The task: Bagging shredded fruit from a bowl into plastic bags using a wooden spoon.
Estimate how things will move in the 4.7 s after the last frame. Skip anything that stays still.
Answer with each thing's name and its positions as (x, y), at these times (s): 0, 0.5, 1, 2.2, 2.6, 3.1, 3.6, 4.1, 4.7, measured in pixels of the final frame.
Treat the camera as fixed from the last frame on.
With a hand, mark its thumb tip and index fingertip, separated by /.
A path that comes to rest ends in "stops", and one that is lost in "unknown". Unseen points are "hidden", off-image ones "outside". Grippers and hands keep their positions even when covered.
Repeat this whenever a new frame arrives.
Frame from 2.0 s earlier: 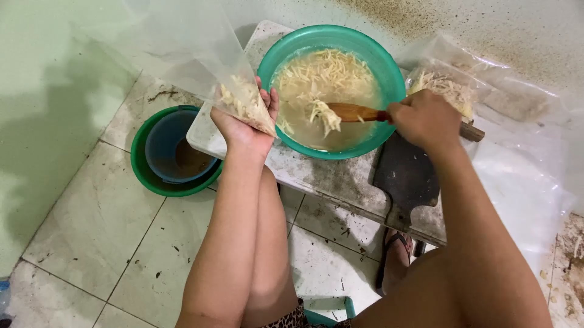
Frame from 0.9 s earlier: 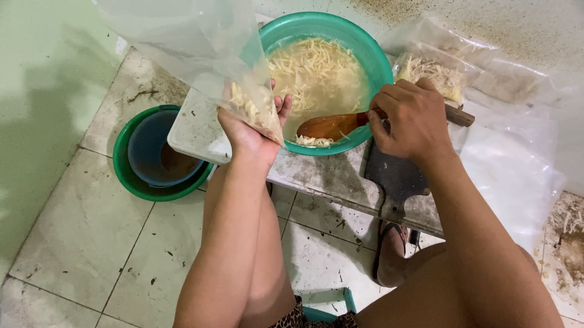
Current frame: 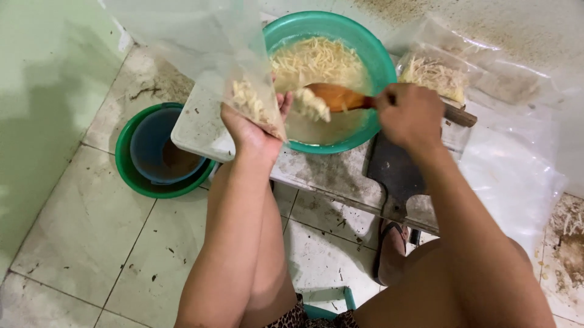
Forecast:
wooden spoon with red band: (356, 100) (386, 117) (382, 129) stops
open clear plastic bag of shredded fruit: (224, 64) (226, 60) (232, 63) (268, 57) (265, 60) (262, 60) (255, 59) stops
left hand: (229, 87)/(259, 76) (237, 83)/(256, 67) (240, 84)/(267, 77) (262, 87)/(285, 86) (262, 88)/(282, 86) (258, 84)/(280, 84) stops
right hand: (382, 98)/(379, 105) (409, 125)/(404, 139) (401, 148)/(393, 143) (405, 142)/(392, 148) (404, 144)/(394, 156) (405, 140)/(395, 162) (402, 143)/(391, 163) (404, 143)/(390, 164) (404, 139)/(392, 161)

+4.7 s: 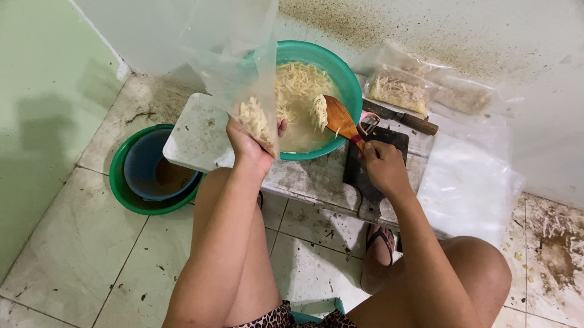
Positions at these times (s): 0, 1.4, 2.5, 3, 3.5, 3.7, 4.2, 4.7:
wooden spoon with red band: (351, 134) (364, 133) (497, 61) (483, 97) (467, 136) (444, 144) (410, 150) (390, 146)
open clear plastic bag of shredded fruit: (239, 79) (238, 80) (316, 87) (335, 104) (361, 125) (373, 141) (381, 156) (383, 158)
left hand: (239, 99)/(260, 103) (237, 101)/(259, 103) (261, 98)/(266, 93) (272, 106)/(266, 98) (295, 123)/(291, 111) (303, 134)/(303, 119) (312, 146)/(318, 137) (316, 147)/(327, 141)
right hand: (371, 144)/(362, 164) (382, 146)/(371, 163) (521, 84)/(505, 89) unknown

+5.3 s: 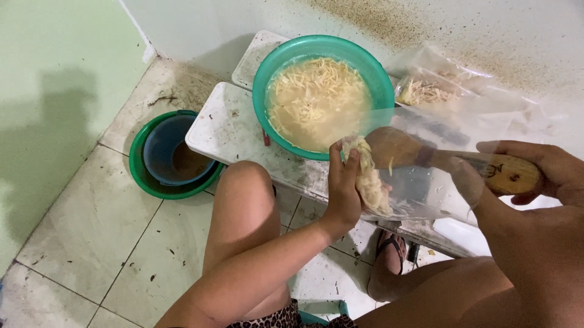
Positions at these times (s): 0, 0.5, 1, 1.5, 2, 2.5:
wooden spoon with red band: (425, 156) (436, 160) (438, 159) (441, 158) (441, 161) hidden
open clear plastic bag of shredded fruit: (412, 169) (413, 166) (418, 160) (414, 162) (411, 150) (397, 138)
left hand: (355, 152)/(356, 143) (355, 152)/(355, 143) (335, 146)/(353, 142) (342, 142)/(355, 144) (338, 140)/(355, 143) (330, 132)/(336, 127)
right hand: (465, 164)/(486, 146) (486, 174)/(504, 156) unknown

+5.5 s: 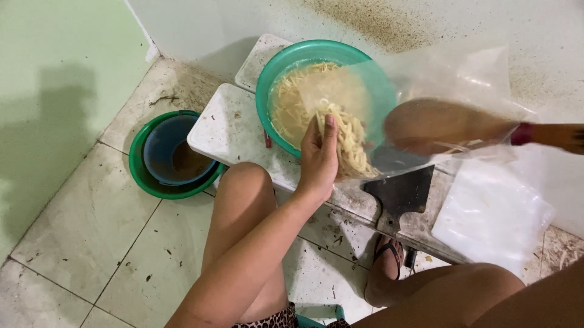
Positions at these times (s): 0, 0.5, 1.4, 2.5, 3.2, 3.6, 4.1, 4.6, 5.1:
wooden spoon with red band: (502, 130) (548, 94) (517, 96) (369, 106) (351, 95) (351, 125) (364, 130) (396, 146) (382, 155)
open clear plastic bag of shredded fruit: (392, 118) (357, 88) (334, 77) (225, 48) (194, 56) (195, 52) (189, 60) (190, 98) (206, 127)
left hand: (329, 121)/(336, 130) (299, 95)/(296, 85) (274, 80)/(284, 85) (227, 74)/(256, 55) (215, 79)/(250, 56) (215, 81)/(248, 61) (208, 86)/(243, 69) (211, 114)/(254, 103) (226, 140)/(269, 121)
right hand: (558, 135)/(571, 118) (583, 141)/(581, 124) (562, 110)/(565, 112) (388, 117)/(392, 111) (368, 109)/(369, 105) (366, 131)/(373, 139) (374, 130)/(395, 130) (407, 159)/(416, 162) (394, 167)/(389, 172)

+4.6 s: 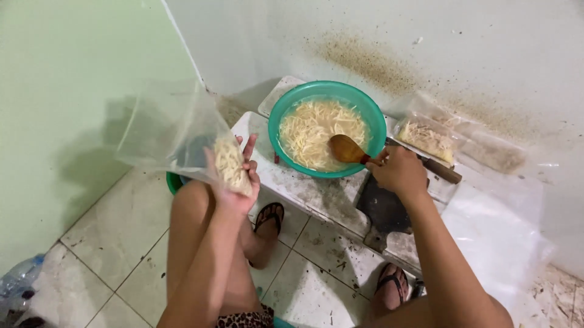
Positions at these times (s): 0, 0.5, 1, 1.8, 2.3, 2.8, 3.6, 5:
wooden spoon with red band: (360, 156) (349, 165) (323, 154) (334, 180) (352, 160) (366, 140) (342, 154) (357, 151)
open clear plastic bag of shredded fruit: (187, 141) (203, 162) (208, 152) (217, 155) (261, 171) (284, 187) (277, 172) (236, 174)
left hand: (205, 152)/(239, 138) (220, 170)/(252, 150) (213, 178)/(243, 157) (209, 180)/(244, 165) (222, 177)/(255, 163) (226, 187)/(271, 177) (226, 185)/(249, 171) (222, 182)/(247, 167)
right hand: (370, 165)/(378, 166) (359, 172)/(358, 178) (334, 163)/(334, 166) (345, 188)/(345, 193) (376, 155)/(379, 161) (385, 141)/(385, 137) (359, 150)/(359, 151) (377, 148)/(377, 147)

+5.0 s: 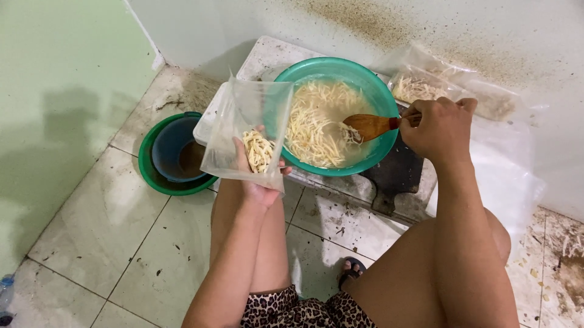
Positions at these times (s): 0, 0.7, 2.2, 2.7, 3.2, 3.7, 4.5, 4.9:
wooden spoon with red band: (385, 124) (360, 138) (369, 140) (369, 140) (372, 137) (385, 121) (388, 121) (397, 114)
open clear plastic bag of shredded fruit: (248, 135) (272, 138) (278, 132) (282, 131) (278, 130) stops
left hand: (232, 141)/(261, 129) (239, 136)/(268, 122) (224, 166)/(247, 152) (226, 165)/(248, 151) (228, 165)/(249, 150) (240, 146)/(266, 130) stops
right hand: (409, 122)/(409, 121) (381, 132)/(379, 134) (386, 135)/(386, 132) (386, 133)/(386, 131) (393, 132)/(389, 128) (420, 125)/(407, 117) (430, 114)/(431, 102) (445, 104)/(432, 105)

